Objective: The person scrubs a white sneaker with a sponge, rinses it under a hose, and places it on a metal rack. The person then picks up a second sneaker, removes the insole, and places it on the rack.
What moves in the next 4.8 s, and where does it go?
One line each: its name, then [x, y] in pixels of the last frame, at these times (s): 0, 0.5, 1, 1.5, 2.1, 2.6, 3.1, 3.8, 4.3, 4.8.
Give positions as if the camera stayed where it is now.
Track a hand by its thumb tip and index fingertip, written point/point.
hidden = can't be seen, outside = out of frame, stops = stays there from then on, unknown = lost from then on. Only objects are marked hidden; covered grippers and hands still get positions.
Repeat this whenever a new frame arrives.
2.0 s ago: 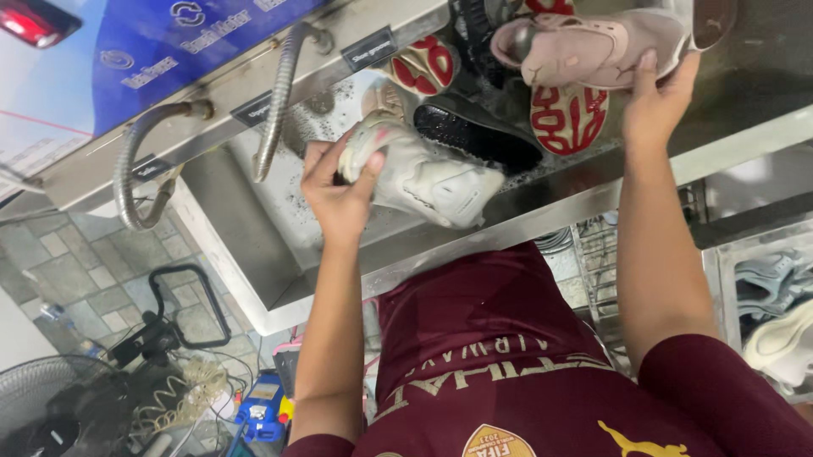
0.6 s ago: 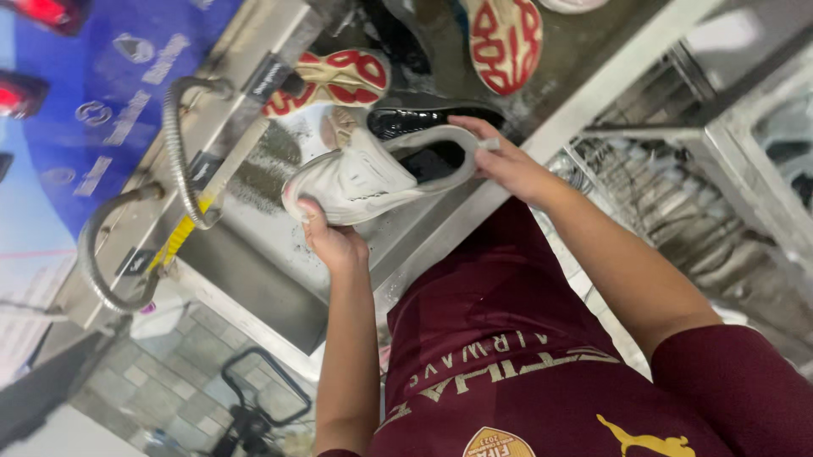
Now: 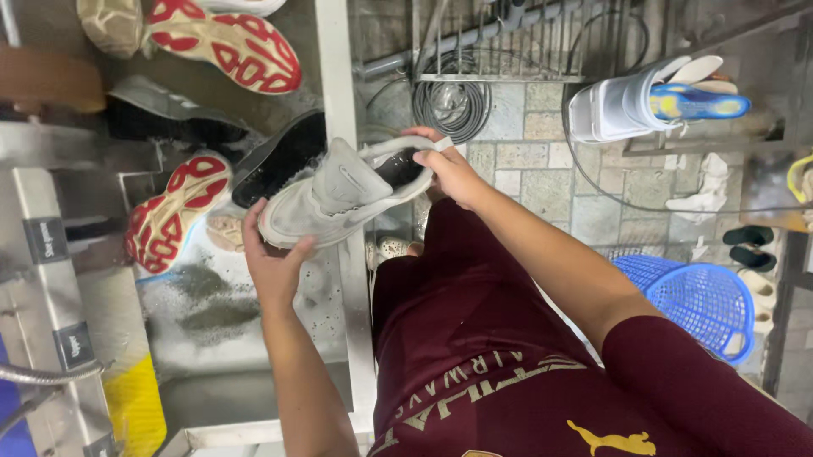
white sneaker: [343, 194] [361, 200] [388, 180] [392, 182] [395, 182] [396, 180] [381, 181] [273, 232] [273, 266] [280, 276]
left hand: [316, 240]/[263, 201] [334, 255]/[297, 211] [314, 243]/[289, 226] [305, 229]/[305, 230] [307, 229]/[307, 213] [307, 228]/[312, 214] [342, 262]/[287, 225] [275, 335]/[209, 338] [302, 338]/[260, 340] [278, 368]/[248, 396]
right hand: [418, 160]/[404, 133] [425, 164]/[410, 136] [435, 143]/[420, 131] [434, 140]/[418, 116] [434, 132]/[422, 113] [441, 132]/[430, 113] [423, 141]/[411, 105] [297, 195]/[221, 153] [269, 233]/[210, 220] [242, 214]/[218, 210]

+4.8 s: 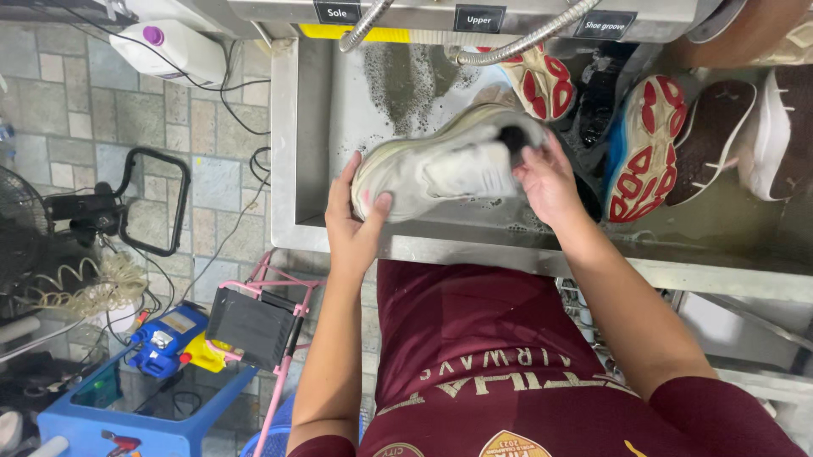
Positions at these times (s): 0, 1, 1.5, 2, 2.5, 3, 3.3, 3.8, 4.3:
white sneaker: [445, 165] [407, 104] stops
left hand: [388, 198]/[359, 157] [351, 242]/[354, 211] [393, 279]/[409, 262] [575, 329]/[576, 325] [620, 395]/[616, 391] outside outside outside outside
right hand: [526, 153]/[530, 122] [455, 249]/[472, 211] [508, 295]/[512, 280] outside outside outside outside outside outside

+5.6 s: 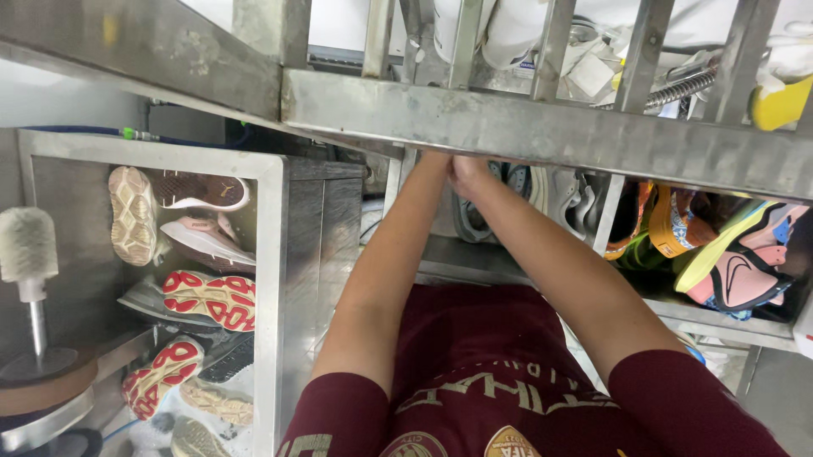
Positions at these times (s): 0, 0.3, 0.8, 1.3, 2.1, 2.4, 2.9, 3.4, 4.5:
left hand: [474, 106]/[465, 88] [487, 146]/[479, 122] [504, 143]/[488, 107] [438, 111]/[462, 104] [474, 137]/[467, 117] [481, 137]/[471, 131] [451, 103]/[462, 104] [445, 111]/[471, 105] [476, 106]/[480, 109]
right hand: [466, 117]/[443, 114] [473, 97]/[447, 95] [503, 87]/[467, 77] [472, 92]/[446, 92] [472, 110]/[446, 111] [474, 119]/[444, 117] [474, 120]/[453, 109] [458, 133]/[456, 113] [482, 108]/[454, 115]

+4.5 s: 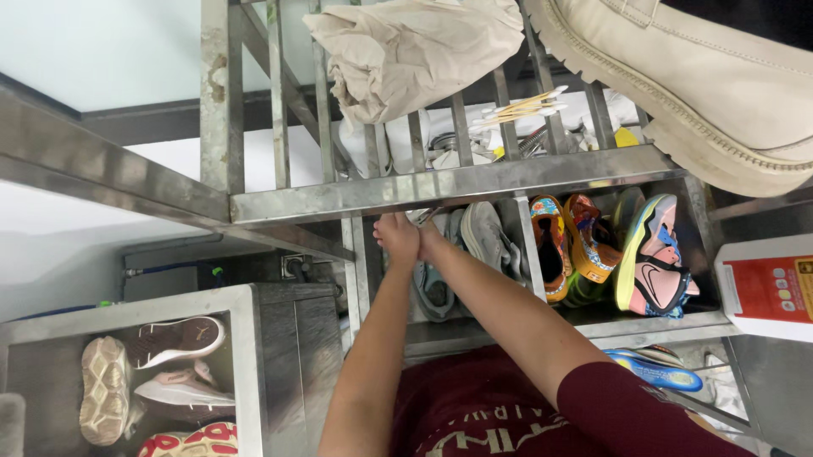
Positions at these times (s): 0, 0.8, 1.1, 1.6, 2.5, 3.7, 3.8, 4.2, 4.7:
left hand: [400, 204]/[404, 206] [377, 209]/[390, 205] [378, 224]/[393, 213] [386, 216]/[389, 214] [383, 229]/[382, 222] [415, 373]/[405, 363] [417, 420]/[405, 413] outside outside
right hand: [406, 205]/[387, 215] [387, 208]/[381, 209] [360, 185]/[361, 179] [390, 195]/[386, 196] [404, 192]/[396, 193] [540, 159]/[541, 140] [543, 149]/[546, 140] [514, 219]/[525, 206] [407, 396]/[402, 379]

